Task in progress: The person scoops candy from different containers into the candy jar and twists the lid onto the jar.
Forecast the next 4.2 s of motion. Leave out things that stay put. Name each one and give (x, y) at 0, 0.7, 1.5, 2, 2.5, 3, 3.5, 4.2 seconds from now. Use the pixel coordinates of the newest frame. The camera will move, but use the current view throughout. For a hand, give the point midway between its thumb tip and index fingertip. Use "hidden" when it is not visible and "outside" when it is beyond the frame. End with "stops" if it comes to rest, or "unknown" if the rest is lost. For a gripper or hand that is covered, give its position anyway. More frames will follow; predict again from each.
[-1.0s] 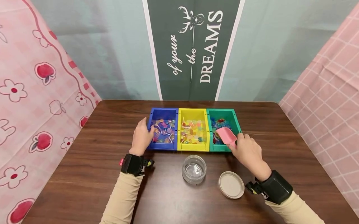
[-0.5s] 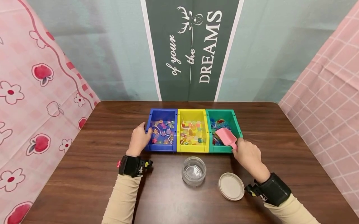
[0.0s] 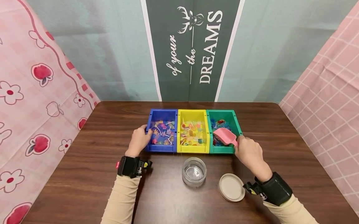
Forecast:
pink plastic scoop: (226, 136) (228, 130) (232, 130) (232, 138) (231, 141) (229, 140) (227, 137) (222, 132)
right hand: (243, 147) (245, 136) (247, 136) (247, 143) (245, 145) (242, 144) (241, 140) (233, 135)

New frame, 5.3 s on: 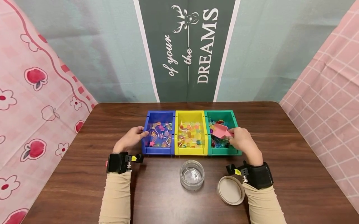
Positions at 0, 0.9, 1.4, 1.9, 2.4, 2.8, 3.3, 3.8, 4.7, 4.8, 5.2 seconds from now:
pink plastic scoop: (220, 131) (219, 127) (218, 125) (219, 125) (220, 123) (222, 122) (226, 122) (225, 126) (219, 141) (218, 143) (212, 157)
purple and yellow candies: hidden (212, 124) (211, 123) (211, 123) (213, 120) (214, 119) (218, 119) (215, 125) (208, 144) (208, 146) (203, 163)
right hand: (233, 137) (229, 133) (227, 133) (227, 133) (230, 131) (233, 130) (240, 129) (240, 133) (235, 147) (234, 148) (228, 158)

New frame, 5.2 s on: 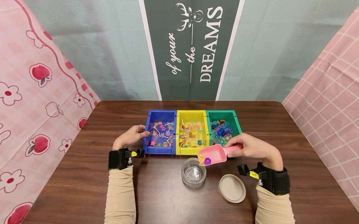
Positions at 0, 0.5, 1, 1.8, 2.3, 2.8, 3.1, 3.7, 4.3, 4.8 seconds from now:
pink plastic scoop: (214, 155) (213, 159) (212, 159) (211, 160) (211, 160) (216, 161) (224, 157) (232, 145) (227, 142) (224, 141)
purple and yellow candies: (205, 161) (204, 166) (205, 167) (193, 174) stops
right hand: (230, 156) (227, 159) (226, 158) (224, 159) (226, 160) (232, 161) (240, 157) (246, 147) (239, 142) (235, 142)

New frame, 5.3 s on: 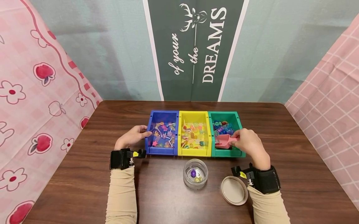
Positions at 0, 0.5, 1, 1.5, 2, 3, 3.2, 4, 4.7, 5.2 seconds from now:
pink plastic scoop: (224, 141) (224, 140) (226, 136) (225, 133) (224, 133) (225, 129) (226, 128) (227, 129) (231, 129) (225, 137)
red and clear candies: hidden hidden (218, 136) (218, 134) (218, 134) (219, 129) (220, 128) (220, 128) (223, 129) (216, 137)
right hand: (236, 142) (238, 144) (239, 141) (239, 137) (235, 139) (234, 138) (237, 136) (239, 136) (245, 139) (241, 145)

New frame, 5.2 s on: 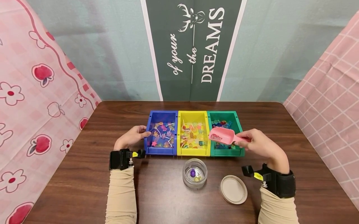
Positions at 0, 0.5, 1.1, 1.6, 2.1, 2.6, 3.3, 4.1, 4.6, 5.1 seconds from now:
pink plastic scoop: (224, 136) (220, 144) (215, 157) (213, 159) (212, 159) (211, 159) (212, 159) (230, 154) (235, 144) (235, 142)
red and clear candies: (215, 137) (212, 147) (207, 161) (207, 164) (206, 163) (202, 164) (191, 173) stops
right hand: (240, 144) (236, 151) (231, 162) (230, 163) (227, 161) (225, 163) (227, 161) (246, 159) (247, 143) (250, 141)

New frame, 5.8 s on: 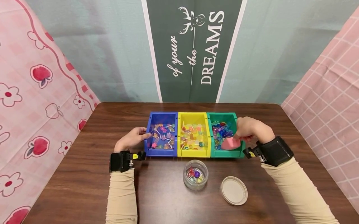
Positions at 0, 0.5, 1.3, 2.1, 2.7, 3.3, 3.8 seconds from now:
right hand: (243, 141) (242, 138) (242, 142) (240, 142) (240, 146) (238, 149) (238, 152)

